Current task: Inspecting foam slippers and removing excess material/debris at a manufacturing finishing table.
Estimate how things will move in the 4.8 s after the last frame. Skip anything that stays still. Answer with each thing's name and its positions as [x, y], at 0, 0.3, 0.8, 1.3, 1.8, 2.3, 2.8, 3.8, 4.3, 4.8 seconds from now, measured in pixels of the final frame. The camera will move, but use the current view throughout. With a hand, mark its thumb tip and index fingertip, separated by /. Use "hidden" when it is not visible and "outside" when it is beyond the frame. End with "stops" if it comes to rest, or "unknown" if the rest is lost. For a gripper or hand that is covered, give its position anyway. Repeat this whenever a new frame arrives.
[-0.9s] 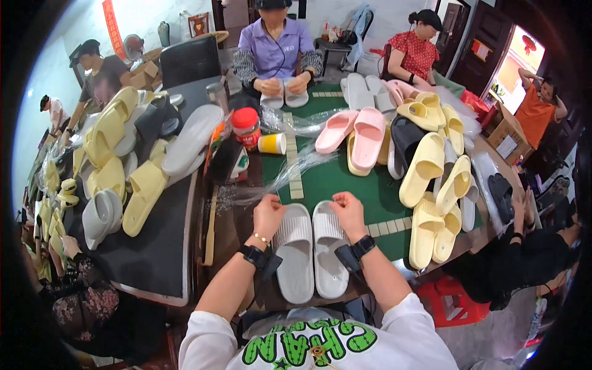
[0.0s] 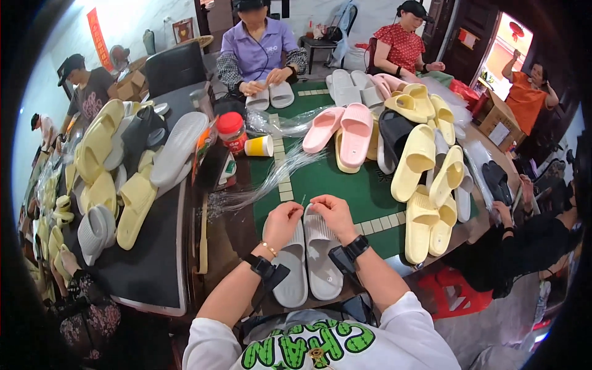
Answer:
light grey foam slipper: [290, 264] [290, 264] [290, 264] [290, 264] [290, 264] [290, 264] [290, 264] [290, 264] [444, 161] [434, 167]
light grey foam slipper: [323, 253] [323, 253] [323, 253] [323, 253] [323, 253] [323, 253] [323, 253] [338, 242] [460, 159] [458, 187]
left hand: [300, 211]/[300, 208] [302, 215]/[302, 213] [301, 216]/[301, 214] [303, 214]/[303, 213] [298, 220]/[297, 220] [297, 217]/[296, 216] [296, 218]/[295, 217] [129, 224]/[111, 213] [81, 220]/[73, 219] unknown
right hand: [316, 205]/[312, 203] [319, 205]/[315, 202] [317, 208]/[313, 204] [314, 209]/[311, 206] [306, 215]/[307, 213] [305, 215]/[306, 214] [305, 218]/[305, 215] [359, 226]/[359, 201] [467, 152]/[483, 145] [460, 186]/[478, 178]

